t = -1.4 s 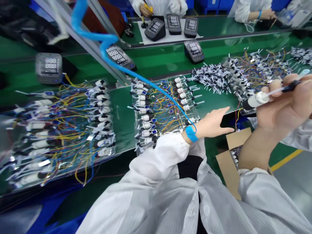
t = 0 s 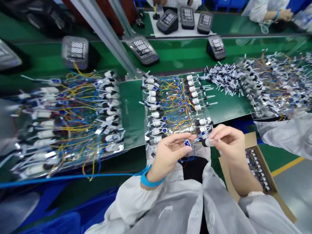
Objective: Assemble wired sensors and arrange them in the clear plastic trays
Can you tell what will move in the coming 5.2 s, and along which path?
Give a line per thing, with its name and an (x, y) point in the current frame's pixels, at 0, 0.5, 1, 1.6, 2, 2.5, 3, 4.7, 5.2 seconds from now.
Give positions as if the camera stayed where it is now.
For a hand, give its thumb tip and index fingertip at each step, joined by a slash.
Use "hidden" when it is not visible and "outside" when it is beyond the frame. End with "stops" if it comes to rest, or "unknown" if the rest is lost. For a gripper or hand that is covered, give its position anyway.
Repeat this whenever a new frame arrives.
white cylindrical wired sensor assembly: (208, 142) (193, 143) (195, 145) (195, 145) (195, 145) (197, 146) (199, 146) (211, 111) (199, 114)
left hand: (192, 146)/(191, 137) (189, 144)/(186, 142) (192, 145)/(188, 142) (191, 142)/(188, 140) (191, 144)/(190, 141) (193, 145)/(195, 143) (197, 146)/(195, 142) (192, 119)/(199, 116) (188, 120)/(192, 121)
right hand: (208, 141)/(214, 140) (191, 146)/(194, 145) (193, 144)/(196, 145) (193, 142)/(198, 142) (193, 140)/(198, 141) (195, 143)/(197, 145) (199, 144)/(201, 145) (220, 103)/(226, 103) (203, 112)/(202, 114)

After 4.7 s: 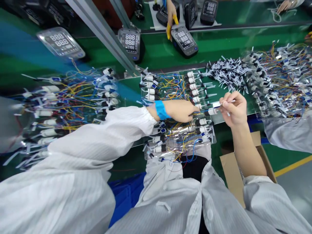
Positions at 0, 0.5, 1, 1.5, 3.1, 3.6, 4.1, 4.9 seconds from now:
white cylindrical wired sensor assembly: (212, 111) (200, 114) stops
white cylindrical wired sensor assembly: (198, 107) (198, 107) (198, 107) (202, 105) hidden (279, 140) (203, 155) (192, 156)
left hand: (192, 119)/(199, 116) (187, 121)/(191, 122) (186, 149)/(195, 142) (190, 105)/(195, 102) (208, 108)/(205, 110) (144, 135)/(156, 116) (161, 148)/(166, 160) (186, 161)/(183, 153)
right hand: (222, 104)/(228, 104) (204, 112)/(202, 114) (203, 123)/(200, 118) (216, 101)/(218, 101) unknown

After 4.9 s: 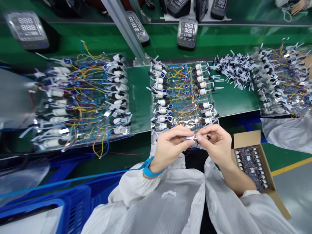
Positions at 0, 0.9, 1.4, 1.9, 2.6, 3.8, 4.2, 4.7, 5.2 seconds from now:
white cylindrical wired sensor assembly: (200, 140) (203, 140) (204, 139) (210, 143) (211, 92) (204, 98) stops
white cylindrical wired sensor assembly: (203, 92) (203, 92) (203, 92) (203, 92) (203, 92) (203, 92) (203, 93) (268, 72) (295, 74)
left hand: (196, 143)/(193, 135) (196, 140)/(199, 136) (200, 140)/(201, 135) (205, 150)/(211, 142) (193, 83)/(190, 88) (195, 96)/(199, 98) (193, 95)/(191, 95) (191, 87)/(192, 89) (216, 93)/(215, 95)
right hand: (196, 138)/(200, 133) (198, 138)/(204, 141) (201, 137)/(210, 138) (218, 142)/(226, 147) (217, 88)/(223, 89) (205, 103)/(202, 100) (219, 87)/(220, 88) outside outside

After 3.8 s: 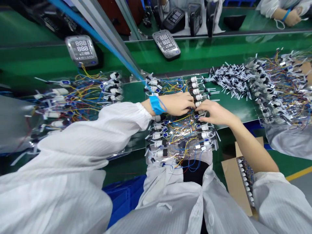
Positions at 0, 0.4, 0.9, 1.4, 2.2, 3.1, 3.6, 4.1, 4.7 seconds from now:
white cylindrical wired sensor assembly: (198, 104) (200, 105) (262, 87) (291, 91) (238, 102) hidden hidden outside outside
left hand: (191, 110)/(195, 111) (188, 110)/(187, 109) (186, 102)/(188, 103) (210, 109)/(211, 110) (204, 114)/(205, 111) (178, 114)/(183, 117) (198, 114)/(204, 111) (206, 119)/(207, 117) (212, 108)/(207, 107)
right hand: (200, 117)/(197, 114) (215, 100)/(216, 100) outside outside (267, 82)/(263, 86) unknown

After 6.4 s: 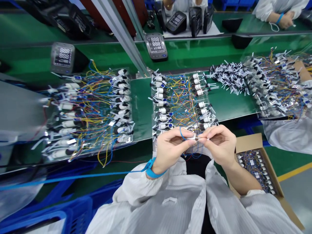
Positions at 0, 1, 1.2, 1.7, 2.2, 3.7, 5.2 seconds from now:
white cylindrical wired sensor assembly: (201, 141) (201, 143) (201, 143) (203, 142) (205, 142) (201, 97) (201, 99)
white cylindrical wired sensor assembly: (200, 92) (200, 92) (200, 92) (200, 92) (200, 92) (200, 92) (238, 69)
left hand: (198, 141)/(193, 137) (196, 144)/(196, 142) (197, 144)/(196, 143) (200, 142)/(198, 141) (202, 142)/(201, 142) (191, 95)/(192, 96) (188, 101)/(187, 102)
right hand: (199, 140)/(207, 139) (199, 143)/(203, 145) (199, 142)/(203, 145) (201, 141)/(210, 146) (202, 142)/(213, 147) (203, 98)/(203, 98) (271, 56)/(275, 59)

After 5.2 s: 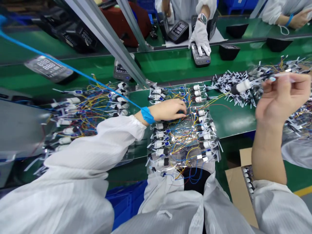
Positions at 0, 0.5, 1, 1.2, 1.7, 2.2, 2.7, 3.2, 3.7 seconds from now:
white cylindrical wired sensor assembly: (242, 86) (283, 69) outside (298, 159) (189, 184) (186, 176) (188, 175) (191, 176) (196, 169)
left hand: (186, 116)/(186, 116) (206, 109)/(208, 104) (173, 87)/(178, 86) (142, 118)/(147, 109) (183, 186)/(177, 165) (182, 176)/(180, 167) (182, 172)/(182, 167) (185, 174)/(190, 174) (190, 168)/(197, 167)

